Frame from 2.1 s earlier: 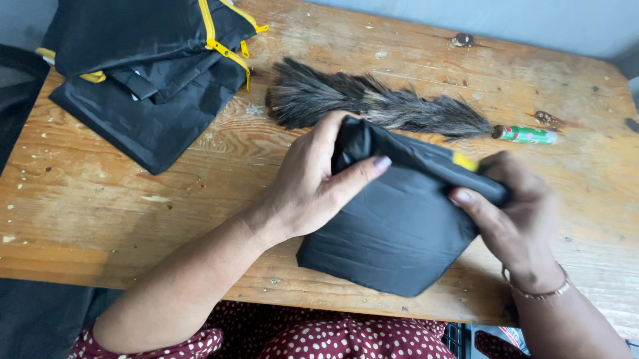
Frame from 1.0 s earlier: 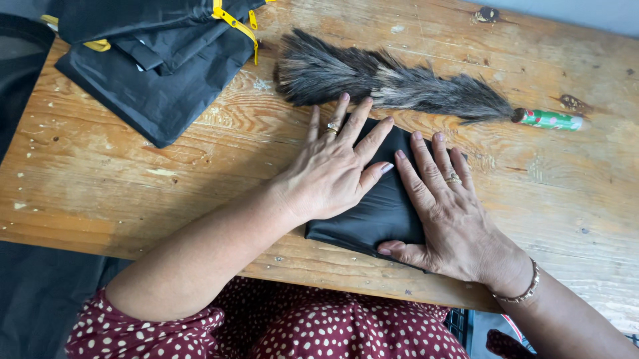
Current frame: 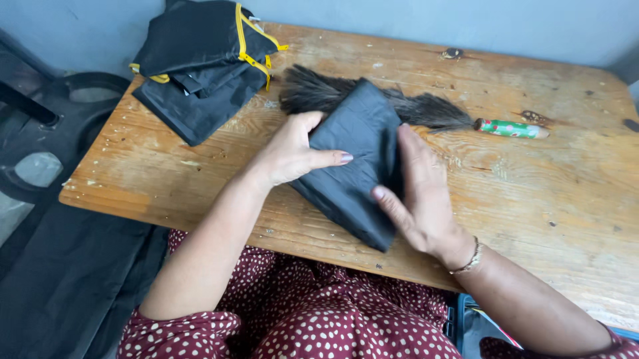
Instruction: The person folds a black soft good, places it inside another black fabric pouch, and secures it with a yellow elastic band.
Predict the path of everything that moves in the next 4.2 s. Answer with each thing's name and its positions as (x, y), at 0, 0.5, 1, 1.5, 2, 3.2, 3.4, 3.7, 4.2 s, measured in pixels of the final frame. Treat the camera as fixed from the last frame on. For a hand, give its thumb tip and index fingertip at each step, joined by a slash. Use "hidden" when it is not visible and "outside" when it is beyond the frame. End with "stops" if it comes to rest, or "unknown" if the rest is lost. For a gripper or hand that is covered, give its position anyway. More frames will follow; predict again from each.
folded black fabric: (351, 165) (390, 180) (411, 184) (376, 192) (348, 190) (345, 188) (346, 188) (343, 195) (345, 197)
black VISION pouch with yellow zipper: (195, 38) (195, 38) (195, 38) (195, 38) (195, 38) (176, 38) outside (310, 49) (346, 86)
left hand: (351, 163)/(343, 137) (377, 133)/(359, 85) (368, 166)/(340, 132) (333, 133)/(339, 125) (322, 132)/(319, 137) (225, 25)/(214, 15) outside (340, 117)/(358, 120) (334, 140)/(338, 104)
right hand: (373, 192)/(399, 128) (429, 130)/(430, 137) (452, 160)/(462, 162) (425, 125)/(419, 142) (328, 187)/(340, 131) (328, 201)/(335, 145) (328, 199)/(335, 143) (325, 200)/(333, 145) (324, 203)/(331, 158)

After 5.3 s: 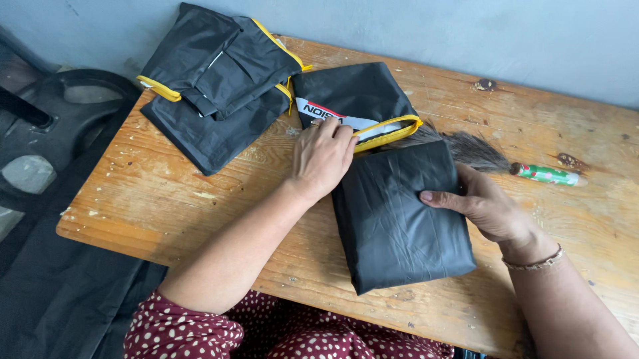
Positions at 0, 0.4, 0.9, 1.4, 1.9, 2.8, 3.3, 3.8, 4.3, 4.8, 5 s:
folded black fabric: (401, 214) (437, 235) (405, 265) (400, 261) (399, 257) (398, 237) (406, 226) (400, 222) (403, 218) (417, 225) (417, 213)
black VISION pouch with yellow zipper: (354, 105) (352, 114) (347, 131) (343, 143) (347, 139) (336, 148) (317, 156) (304, 157) (305, 162) (298, 175) (295, 167)
left hand: (357, 138)/(345, 138) (359, 146)/(365, 141) (370, 178)/(377, 178) (349, 204)/(363, 203) (319, 212)/(315, 187) (310, 222)/(316, 212) (326, 229)/(324, 217) (330, 218)/(322, 197) (329, 219)/(324, 194) (356, 246)/(354, 227) (356, 246)/(357, 221)
right hand: (425, 196)/(419, 177) (464, 211)/(450, 186) (406, 235)/(406, 204) (406, 235)/(431, 164) (400, 221)/(399, 165) (351, 294)/(381, 224) (383, 264)/(352, 222) (398, 250)/(361, 210) (401, 264)/(356, 219) (398, 264)/(358, 229) (390, 249)/(376, 217)

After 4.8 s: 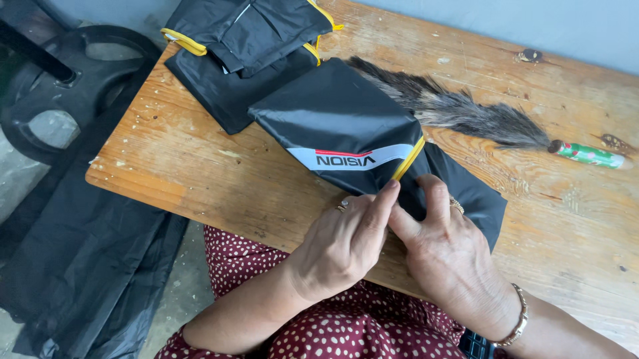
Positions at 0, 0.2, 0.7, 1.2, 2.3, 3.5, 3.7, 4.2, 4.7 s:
folded black fabric: (449, 194) (451, 181) (457, 160) (460, 183) (437, 148) (428, 150) (428, 147) (441, 143) (433, 144)
black VISION pouch with yellow zipper: (339, 125) (339, 112) (344, 115) (410, 64) (501, 25) (498, 18) (481, 12) (448, 38) (448, 58)
left hand: (388, 208)/(391, 185) (389, 207)/(395, 179) (414, 211)/(430, 188) (459, 203)/(414, 142) (430, 128)/(432, 101) (413, 153)/(423, 97) (399, 155)/(425, 107) (464, 126)/(398, 83) (441, 130)/(396, 98)
right hand: (423, 232)/(386, 194) (417, 216)/(407, 183) (420, 205)/(419, 170) (453, 181)/(486, 138) (495, 152)/(505, 105) (476, 157)/(492, 106) (453, 163)/(475, 111) (505, 133)/(495, 125) (497, 134)/(493, 136)

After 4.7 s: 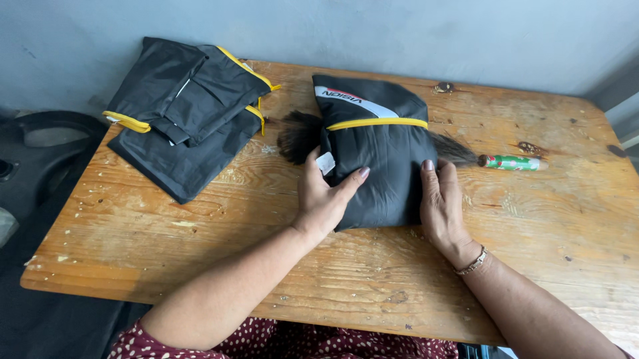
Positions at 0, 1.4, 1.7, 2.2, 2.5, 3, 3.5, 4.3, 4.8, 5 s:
folded black fabric: (377, 177) (386, 193) (387, 201) (385, 204) (385, 200) (398, 201) (399, 200) (405, 194) (404, 176) (400, 180)
black VISION pouch with yellow zipper: (371, 103) (393, 106) (398, 121) (411, 90) (404, 80) (407, 91) (400, 89) (410, 93) (416, 80) (421, 87)
left hand: (377, 167)/(335, 143) (371, 157)/(337, 125) (364, 166)/(335, 142) (354, 161)/(330, 146) (341, 151)/(322, 136) (373, 170)/(348, 147) (369, 166)/(348, 154) (385, 182)/(352, 154) (369, 174)/(350, 145) (366, 170)/(344, 154)
right hand: (431, 159)/(429, 160) (414, 168)/(460, 124) (413, 167)/(461, 149) (417, 169)/(451, 142) (426, 182)/(422, 145) (430, 158)/(439, 154) (433, 155)/(434, 153) (454, 146)/(451, 158) (432, 163)/(442, 152) (433, 166)/(435, 155)

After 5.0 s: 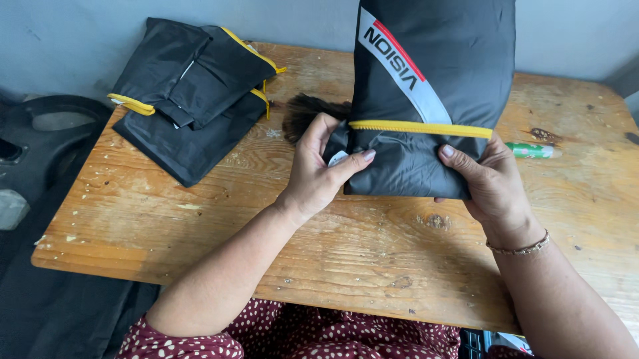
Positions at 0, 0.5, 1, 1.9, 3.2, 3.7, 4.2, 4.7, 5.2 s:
folded black fabric: (407, 166) (407, 170) (406, 165) (413, 165) (496, 153) (445, 143) (455, 143) (469, 160) (476, 186)
black VISION pouch with yellow zipper: (432, 68) (413, 86) (407, 76) (412, 87) (397, 160) (399, 180) (367, 213) (395, 220) (422, 227)
left hand: (372, 154)/(350, 138) (370, 150)/(350, 127) (379, 159)/(342, 143) (380, 155)/(347, 154) (341, 129)/(291, 55) (404, 206)/(403, 146) (408, 181)/(410, 172) (420, 157)/(410, 166) (453, 167)/(438, 179)
right hand: (442, 152)/(444, 141) (451, 140)/(444, 144) (436, 157)/(437, 143) (442, 155)/(448, 128) (489, 173)/(509, 117) (445, 181)/(470, 68) (431, 161)/(455, 114) (437, 172)/(455, 136) (445, 206)/(451, 163)

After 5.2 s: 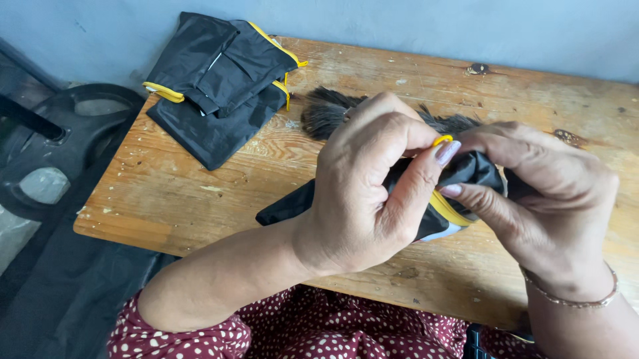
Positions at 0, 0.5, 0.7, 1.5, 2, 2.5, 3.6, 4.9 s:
black VISION pouch with yellow zipper: (419, 207) (308, 190) (305, 178) (369, 147) (363, 182) (377, 178) (427, 148) (413, 138)
feather duster with green handle: (434, 122) (434, 122) (434, 122) (434, 122) (434, 122) (434, 122) (494, 129) (470, 108)
left hand: (442, 146)/(432, 160) (456, 166)/(439, 183) (454, 139)/(431, 162) (405, 196)/(381, 177) (413, 287)/(377, 219) (362, 266)/(333, 171) (385, 202)/(373, 132) (372, 192)/(359, 198)
right hand: (446, 193)/(454, 152) (449, 188)/(458, 181) (440, 172)/(448, 161) (431, 116)/(433, 120) (430, 216)/(412, 148) (418, 146)/(421, 170) (450, 134)/(494, 96) (401, 184)/(391, 155)

